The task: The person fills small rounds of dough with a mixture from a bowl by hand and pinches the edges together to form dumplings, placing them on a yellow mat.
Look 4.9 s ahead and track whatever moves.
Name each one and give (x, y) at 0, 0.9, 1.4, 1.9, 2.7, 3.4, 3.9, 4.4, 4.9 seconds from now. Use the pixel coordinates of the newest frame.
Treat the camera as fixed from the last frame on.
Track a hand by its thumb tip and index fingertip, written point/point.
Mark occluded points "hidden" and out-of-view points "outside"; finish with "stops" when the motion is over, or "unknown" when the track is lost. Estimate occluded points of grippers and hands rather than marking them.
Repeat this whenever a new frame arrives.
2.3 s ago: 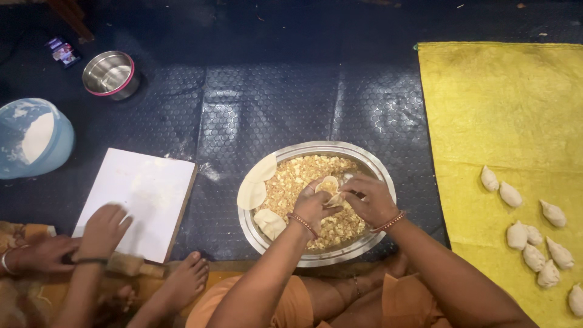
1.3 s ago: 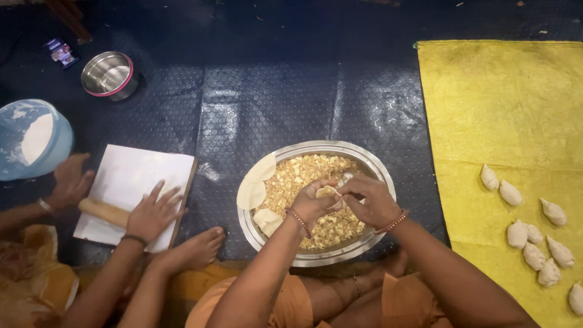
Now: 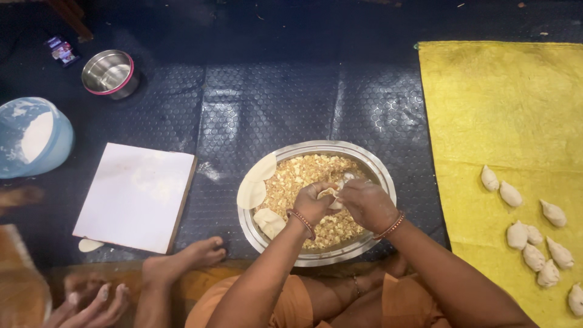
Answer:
hand-pleated filled dumpling: (329, 195) (328, 190) (338, 185) (341, 187) (338, 186) (337, 186) (340, 186) (341, 188) (336, 194)
left hand: (334, 196)/(338, 186) (326, 188)/(332, 182) (337, 192)/(338, 171) (342, 196)/(342, 173) (342, 192)/(345, 175) (342, 193)/(345, 176) (335, 189)/(342, 174) (336, 189)/(345, 179) (335, 190)/(343, 187)
right hand: (343, 201)/(342, 198) (342, 196)/(341, 191) (349, 188)/(348, 182) (350, 187)/(352, 177) (351, 190)/(349, 183) (344, 192)/(345, 185) (352, 186)/(350, 180) (348, 189)/(349, 186) (345, 195)/(345, 193)

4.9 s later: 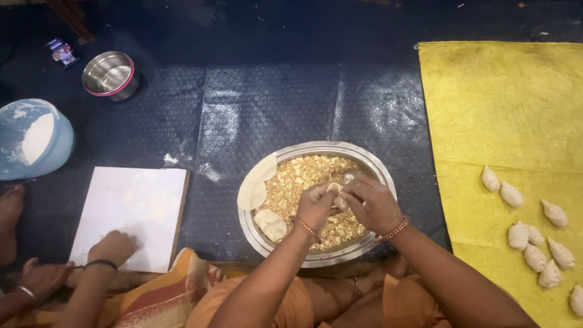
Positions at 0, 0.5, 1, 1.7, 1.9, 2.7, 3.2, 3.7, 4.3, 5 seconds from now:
right hand: (345, 195)/(346, 193) (352, 186)/(352, 182) stops

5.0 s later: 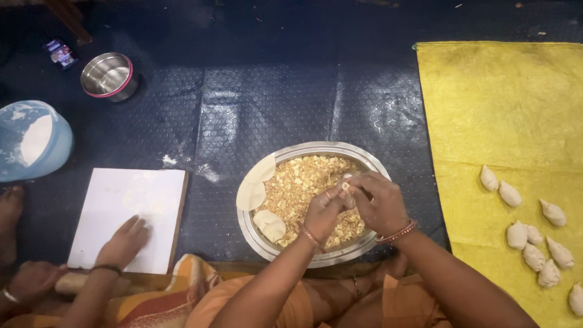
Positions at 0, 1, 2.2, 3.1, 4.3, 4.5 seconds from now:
left hand: (343, 193)/(350, 181) (344, 194)/(355, 198) (344, 195)/(349, 186) (344, 195)/(351, 192) (326, 181)/(353, 188) (321, 177)/(350, 181)
right hand: (353, 188)/(351, 184) (352, 194)/(353, 191) (356, 188)/(358, 185) (362, 196)/(359, 193) (364, 180)/(360, 184) (364, 176)/(355, 176)

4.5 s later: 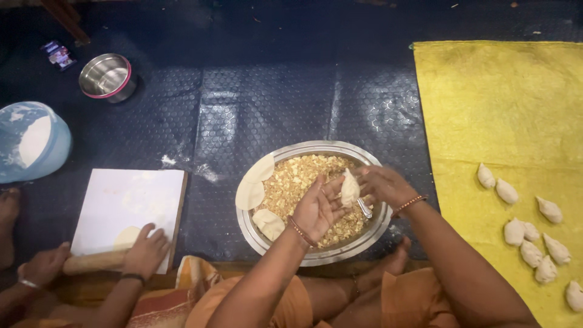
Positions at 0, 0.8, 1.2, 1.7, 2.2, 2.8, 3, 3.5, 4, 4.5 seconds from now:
hand-pleated filled dumpling: (350, 189) (345, 183) (389, 156) (533, 174) (536, 190) stops
teardrop-shaped dumpling: (514, 231) (514, 231) (514, 231) (514, 231) (514, 231) (498, 232) (485, 225) (488, 238) stops
left hand: (318, 175)/(347, 179) (322, 178)/(334, 170) (320, 175)/(326, 166) (328, 187)/(333, 180) (316, 191)/(321, 183) (241, 210)/(252, 203) (229, 213)/(240, 206) (242, 211)/(252, 205) (217, 191)/(223, 188) (247, 188)/(247, 186)
right hand: (361, 173)/(353, 174) (340, 201)/(335, 181) (385, 166)/(384, 158) (537, 185)/(544, 183) (498, 251)/(537, 238) (461, 233)/(493, 220) (454, 224)/(478, 208) (507, 291)/(532, 268) (522, 287)/(542, 281) (330, 219)/(329, 207)

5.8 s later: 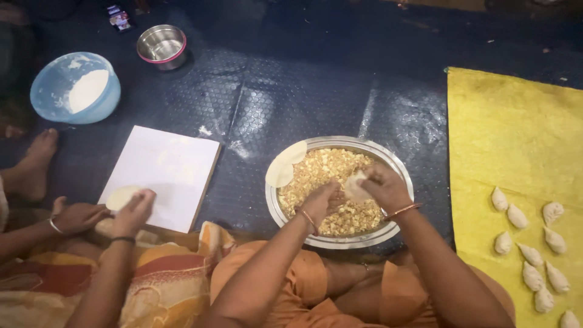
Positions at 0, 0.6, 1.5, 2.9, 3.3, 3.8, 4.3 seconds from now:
flat dough round: (357, 187) (324, 165) (306, 166) (318, 172) stops
metal spoon: hidden (372, 184) (375, 192) (349, 178) (360, 180) (370, 182) (337, 172)
left hand: (333, 177)/(343, 186) (299, 154)/(318, 148) (293, 153)/(303, 150) (306, 163)/(317, 160) stops
right hand: (357, 183)/(359, 182) (376, 203)/(385, 199) (386, 204)/(386, 205) (365, 183)/(357, 177) (398, 198)/(395, 192) (384, 189)/(379, 186) (359, 183)/(351, 177)

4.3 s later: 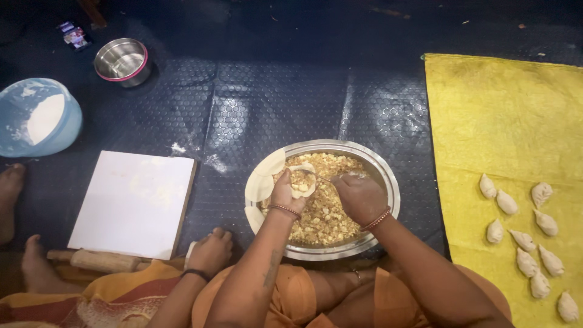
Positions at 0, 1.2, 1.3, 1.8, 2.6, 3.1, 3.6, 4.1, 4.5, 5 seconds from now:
flat dough round: (302, 180) (318, 187) (318, 187) (322, 188) stops
metal spoon: (319, 177) (350, 191) (350, 191) (350, 191) (350, 191) (350, 191) (350, 191) (350, 191) (350, 191) hidden
left hand: (287, 169)/(300, 165) (297, 166)/(325, 171) (298, 166)/(326, 170) (313, 175)/(327, 175) (327, 187)/(329, 179) (330, 193)/(324, 181) (314, 177)/(324, 178) (323, 183)/(328, 180) stops
right hand: (342, 186)/(334, 180) (337, 197)/(332, 178) (338, 197)/(333, 178) (338, 188)/(338, 180) (342, 184)/(337, 181) (337, 190)/(337, 183) (334, 190)/(329, 183) (341, 185)/(338, 172) (351, 178)/(346, 165) (341, 192)/(336, 181)

